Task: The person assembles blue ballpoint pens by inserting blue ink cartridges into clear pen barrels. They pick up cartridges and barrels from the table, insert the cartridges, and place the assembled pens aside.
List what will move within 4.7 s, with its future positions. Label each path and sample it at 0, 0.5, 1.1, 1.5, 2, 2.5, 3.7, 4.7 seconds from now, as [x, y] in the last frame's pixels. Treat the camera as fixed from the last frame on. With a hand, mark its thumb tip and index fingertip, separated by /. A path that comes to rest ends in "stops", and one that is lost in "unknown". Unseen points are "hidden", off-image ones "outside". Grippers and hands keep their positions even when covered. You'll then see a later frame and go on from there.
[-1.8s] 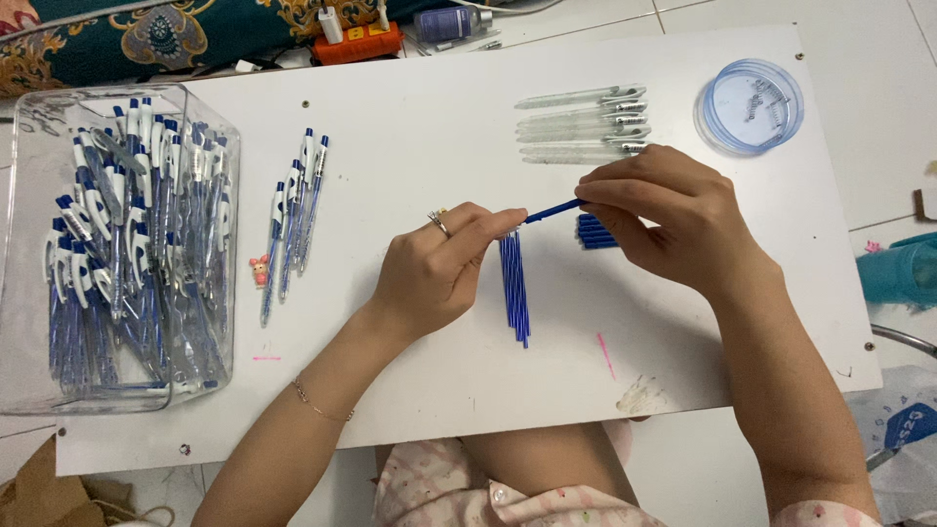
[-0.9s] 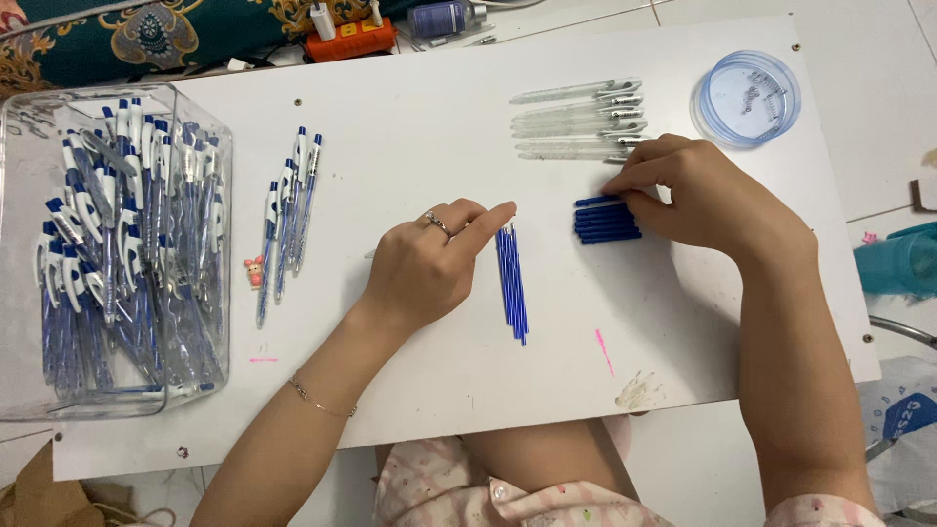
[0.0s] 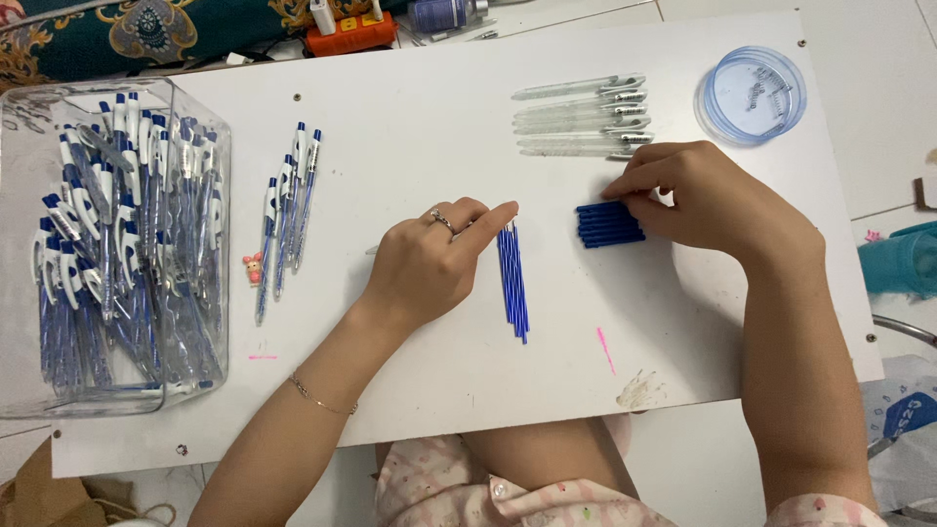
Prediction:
clear pen barrel with white clip: [439, 236] [466, 253] [740, 134] [607, 176] [721, 81] [589, 173] [585, 163] [587, 165]
clear pen barrel with white clip: [307, 199] [307, 199] [307, 199] [307, 199] [307, 199] [307, 199] [359, 190] [474, 254]
thin blue ink cartridge: hidden hidden [545, 242] [539, 236] [491, 255] [495, 261] [495, 269] hidden
left hand: [450, 226]/[506, 206] [438, 191]/[449, 179] [521, 256]/[546, 265] [525, 256]/[525, 272] [486, 284]/[473, 300] [482, 272]/[466, 279] [359, 189]/[351, 180] [489, 235]/[517, 230]
right hand: [638, 201]/[602, 199] [526, 260]/[508, 227] [753, 112]/[713, 138] [567, 193]/[562, 204] [742, 111]/[740, 125] [602, 177]/[592, 166] [611, 136]/[604, 130] [571, 205]/[577, 205]

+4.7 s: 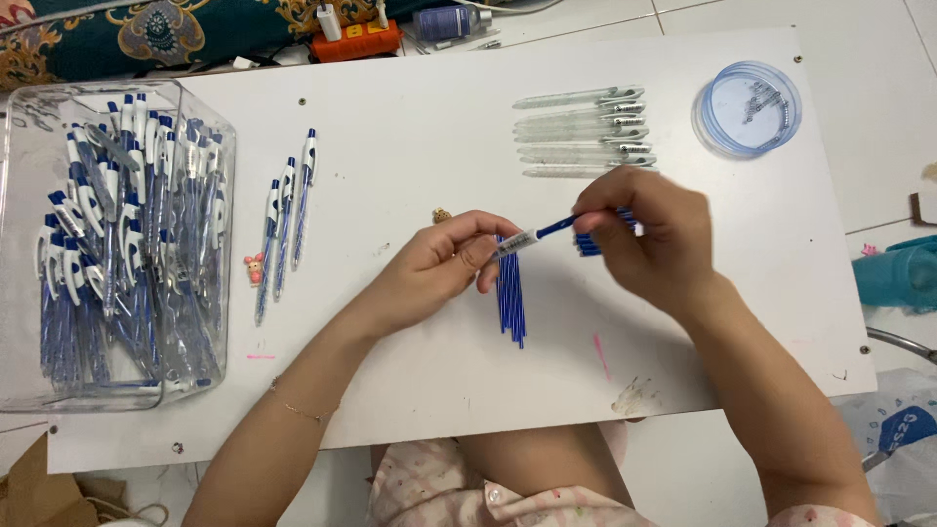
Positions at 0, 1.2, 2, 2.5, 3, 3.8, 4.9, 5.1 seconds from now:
clear pen barrel with white clip: [476, 258] [449, 241] [472, 261] [621, 202] [638, 170] [694, 111] [591, 186] [592, 187]
short blue pen plunger: [562, 224] [600, 207] stops
thin blue ink cartridge: hidden hidden hidden [516, 250] [541, 234] [506, 246] [493, 276] [493, 276]
left hand: [491, 239]/[518, 235] [471, 226]/[484, 225] [475, 229]/[481, 191] [509, 254]/[536, 266] [516, 257]/[538, 275] [481, 277]/[470, 309] [482, 274]/[471, 278] [336, 210]/[307, 195]
right hand: [572, 210]/[577, 211] [638, 205]/[608, 200] [609, 191]/[584, 181] [616, 203]/[589, 206] [591, 189]/[578, 175] [694, 121]/[675, 88] [599, 186]/[596, 181] [600, 177]/[599, 174]

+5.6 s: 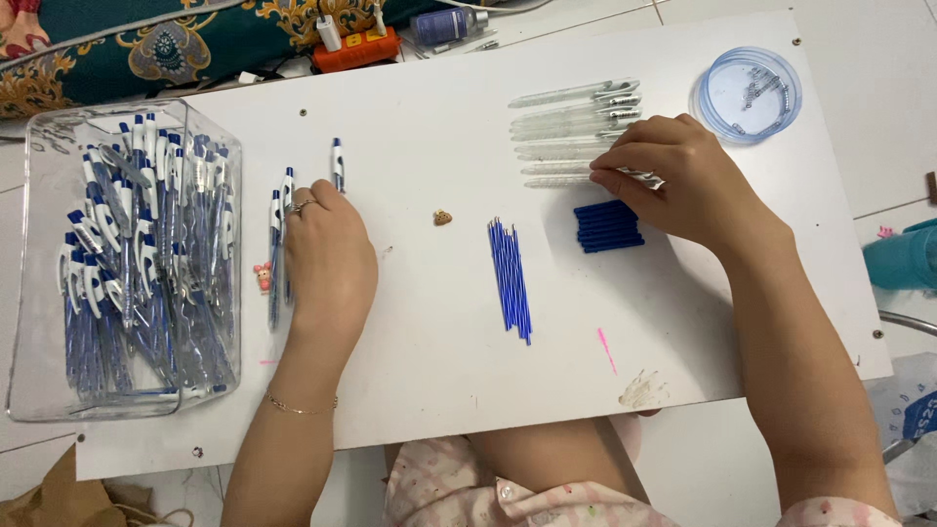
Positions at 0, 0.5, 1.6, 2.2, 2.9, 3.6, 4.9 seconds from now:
clear pen barrel with white clip: [338, 202] [502, 228] [494, 235] [498, 238] [506, 240] [412, 229] [468, 150]
short blue pen plunger: hidden hidden [627, 165] [600, 206] hidden hidden [602, 199]
thin blue ink cartridge: hidden hidden hidden hidden hidden [550, 226] [494, 279]
left hand: [328, 231]/[327, 204] [466, 239]/[496, 218] [484, 247]/[496, 249] [490, 250]/[503, 251] [482, 245]/[512, 233] [483, 238]/[500, 206] [424, 200]/[438, 200]
right hand: [597, 172]/[597, 172] [558, 183]/[561, 199] [658, 176]/[660, 170] [641, 219]/[627, 215] [569, 227]/[554, 214] [543, 233]/[530, 231] [510, 310]/[491, 316]

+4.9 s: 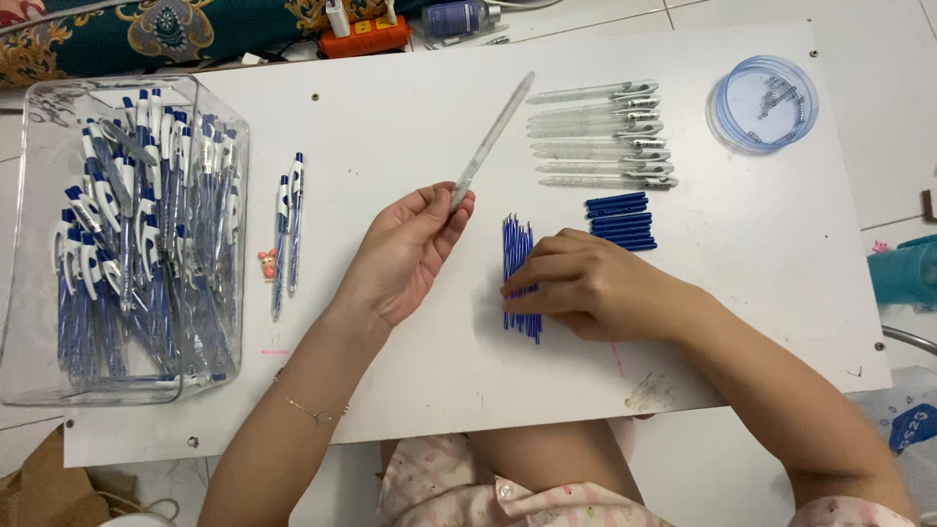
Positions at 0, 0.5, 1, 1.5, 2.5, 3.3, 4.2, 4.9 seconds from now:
clear pen barrel with white clip: [490, 142] [666, 208] [570, 272] [768, 130] [769, 177] [828, 80] [587, 97] [605, 89]
left hand: [441, 192]/[454, 192] [515, 251]/[537, 243] [533, 249]/[549, 229] [537, 241]/[544, 235] [618, 188]/[592, 78] [581, 205]/[572, 76] [574, 200]/[567, 73] [575, 193]/[569, 80]
right hand: [524, 307]/[506, 312] [683, 178]/[596, 215] [551, 235]/[554, 234] [744, 138]/[748, 145] [757, 201]/[758, 216] [820, 112]/[842, 51] [602, 97]/[586, 94] [686, 213]/[691, 75]

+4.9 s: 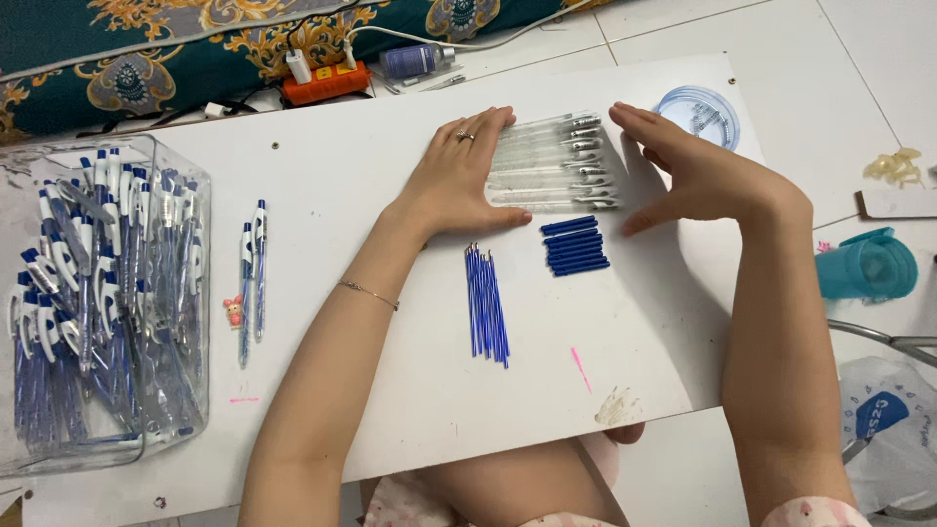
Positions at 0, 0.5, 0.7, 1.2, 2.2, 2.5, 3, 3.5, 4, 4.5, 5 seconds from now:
left hand: [528, 219]/[512, 117] [530, 220]/[514, 118] [529, 218]/[513, 116] [529, 219]/[516, 119] [548, 259]/[532, 221] [550, 255]/[553, 225] [553, 262]/[558, 218] [555, 263]/[549, 222] [550, 204]/[549, 163] [535, 224]/[531, 127] [541, 230]/[538, 129]
right hand: [628, 231]/[620, 107] [617, 224]/[603, 115] [617, 216]/[608, 114] [618, 214]/[613, 115] [592, 279]/[589, 263] [595, 275]/[589, 251] [595, 274]/[590, 256] [597, 267]/[596, 255] [595, 259]/[594, 253] [595, 258]/[595, 247] [597, 261]/[614, 244]

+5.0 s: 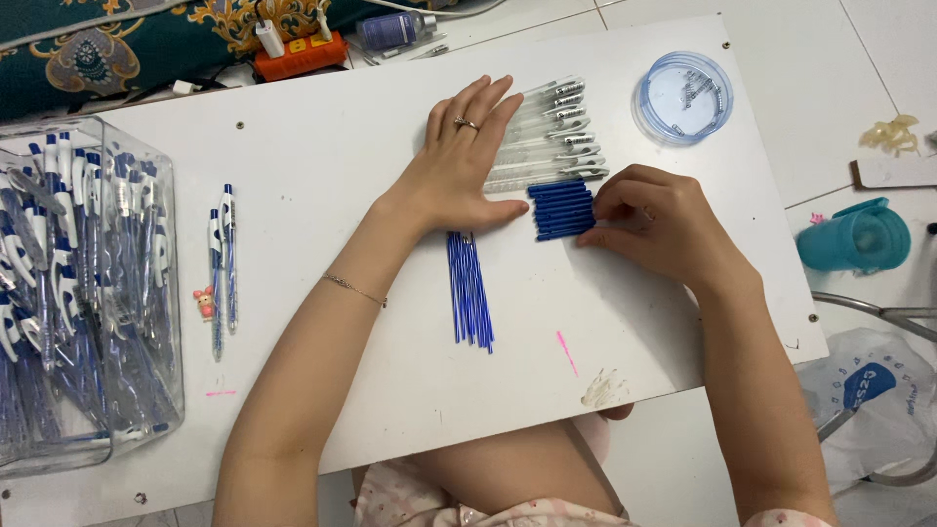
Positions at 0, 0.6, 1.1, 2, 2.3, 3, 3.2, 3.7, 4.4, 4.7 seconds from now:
bunch of thin blue ink cartridges: [468, 288] [468, 288] [468, 288] [468, 288] [468, 288] [467, 282] [464, 289] [465, 287] [457, 284] [445, 294]
left hand: [524, 208]/[519, 100] [528, 201]/[516, 99] [527, 215]/[519, 102] [532, 233]/[521, 107] [532, 238]/[522, 109] [418, 236]/[429, 224] [438, 299]/[462, 256] [453, 322]/[475, 265] [451, 326]/[461, 268] [443, 331]/[449, 274]
right hand: [581, 239]/[598, 221] [580, 241]/[592, 209] [580, 237]/[598, 216] [584, 238]/[594, 221] [584, 239]/[596, 222] [481, 360]/[481, 324] [479, 356]/[480, 311] [474, 350]/[473, 294] [470, 342]/[463, 295] [454, 350]/[449, 301]

